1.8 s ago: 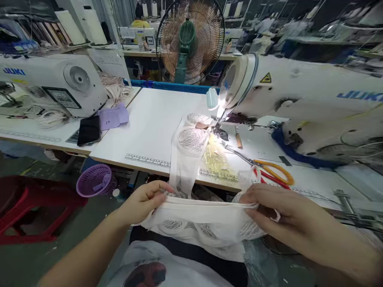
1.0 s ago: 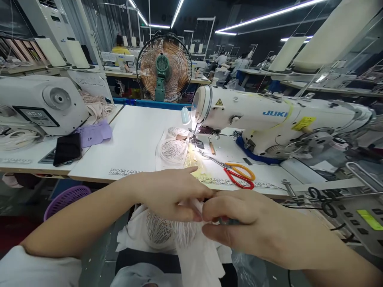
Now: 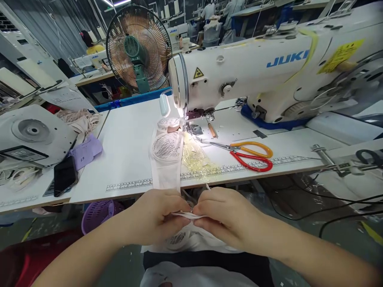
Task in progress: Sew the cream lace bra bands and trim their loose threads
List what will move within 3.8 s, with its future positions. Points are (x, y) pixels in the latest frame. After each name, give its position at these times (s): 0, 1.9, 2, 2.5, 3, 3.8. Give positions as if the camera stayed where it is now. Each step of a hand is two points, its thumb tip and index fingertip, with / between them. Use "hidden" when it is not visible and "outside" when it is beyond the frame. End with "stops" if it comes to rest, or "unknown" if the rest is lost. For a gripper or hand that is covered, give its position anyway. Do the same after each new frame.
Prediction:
folded cream lace bra: (190, 218) (196, 220) (201, 220) (186, 222) (180, 212) (166, 214)
left hand: (189, 218)/(192, 222) (164, 218)/(168, 215) (163, 217)/(169, 215) (156, 213)/(160, 215) (147, 207)/(153, 208) (154, 201)/(156, 209)
right hand: (196, 220)/(195, 222) (240, 198)/(234, 196) (239, 199)/(234, 196) (233, 196)/(232, 198) (226, 190)/(222, 185) (223, 179)/(216, 179)

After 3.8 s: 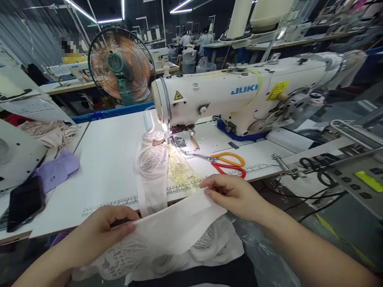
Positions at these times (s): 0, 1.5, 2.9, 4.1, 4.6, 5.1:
folded cream lace bra: (153, 238) (146, 207) (134, 159) (136, 184) (135, 190) (135, 195)
left hand: (140, 224)/(142, 232) (134, 195)/(133, 200) (88, 167)/(92, 175) (121, 203)/(125, 203) (117, 223)/(117, 215) (118, 234)/(108, 228)
right hand: (206, 192)/(200, 192) (182, 171)/(184, 173) (178, 151)/(175, 153) (148, 193)/(147, 195) (153, 197)/(148, 199) (153, 203)/(151, 206)

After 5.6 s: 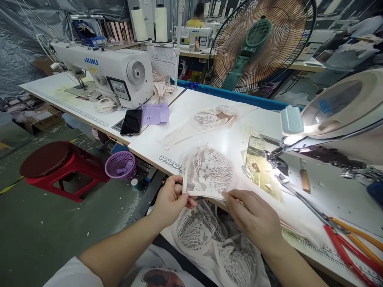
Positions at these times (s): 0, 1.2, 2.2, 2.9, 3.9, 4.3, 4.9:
folded cream lace bra: (215, 175) (283, 208) (280, 211) (277, 187) (257, 182) (254, 183) (246, 182)
left hand: (196, 193)/(187, 183) (223, 173)/(227, 167) (223, 173)/(236, 171) (232, 192)/(243, 192) (214, 183)/(220, 186) (214, 186)/(222, 185) (222, 184)/(215, 189)
right hand: (229, 198)/(222, 195) (301, 207)/(291, 205) (326, 218)/(305, 216) (306, 203)/(291, 202) (281, 199)/(270, 202) (276, 201)/(268, 203) (272, 201)/(265, 205)

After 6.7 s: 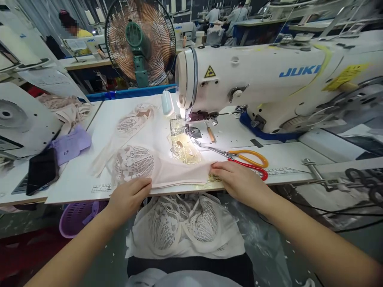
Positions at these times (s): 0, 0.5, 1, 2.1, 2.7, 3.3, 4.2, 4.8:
folded cream lace bra: (159, 169) (155, 169) (157, 165) (125, 198) (158, 166) (162, 162) (168, 162) (165, 160)
left hand: (145, 191)/(153, 187) (140, 188)/(149, 184) (136, 174)/(139, 172) (120, 175)/(116, 180) (154, 180)/(155, 180) (148, 185)/(154, 179) (152, 184)/(159, 180) (147, 182)/(159, 179)
right hand: (221, 176)/(208, 173) (201, 188)/(198, 185) (209, 170)/(208, 169) (200, 160)/(198, 155) (206, 169)/(200, 170) (209, 170)/(205, 170) (215, 171)/(210, 171) (215, 165)/(213, 169)

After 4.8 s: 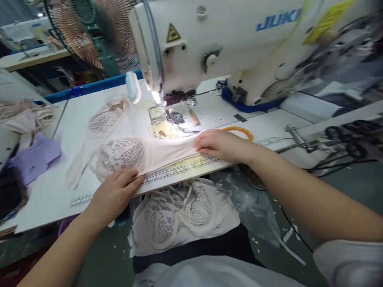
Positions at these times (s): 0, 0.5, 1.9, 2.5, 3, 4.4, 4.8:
folded cream lace bra: (147, 156) (147, 156) (147, 156) (146, 154) (146, 153) (137, 161) (131, 163)
scissors with red and orange handles: (235, 134) (235, 134) (235, 134) (235, 134) (235, 134) (243, 145) (219, 116)
left hand: (131, 184)/(145, 178) (133, 184)/(146, 177) (131, 185)/(144, 178) (123, 183)/(145, 175) (124, 183)/(144, 176) (134, 180)/(143, 174) (129, 182)/(139, 178)
right hand: (201, 150)/(200, 155) (203, 149)/(204, 154) (198, 157)/(202, 161) (204, 153)/(203, 153) (203, 150)/(200, 151) (256, 148)/(252, 146) (223, 122)/(222, 124)

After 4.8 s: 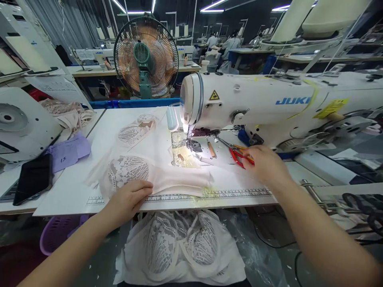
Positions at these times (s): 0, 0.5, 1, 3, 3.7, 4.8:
folded cream lace bra: (151, 175) (153, 174) (153, 178) (168, 229) (176, 219) (193, 233)
left hand: (146, 193)/(154, 191) (147, 191)/(154, 188) (140, 196)/(145, 195) unknown
right hand: (241, 160)/(239, 161) (193, 190)/(191, 194) (201, 194)/(197, 194) (244, 216)/(239, 218) (240, 198)/(243, 205) (254, 197)/(265, 202)

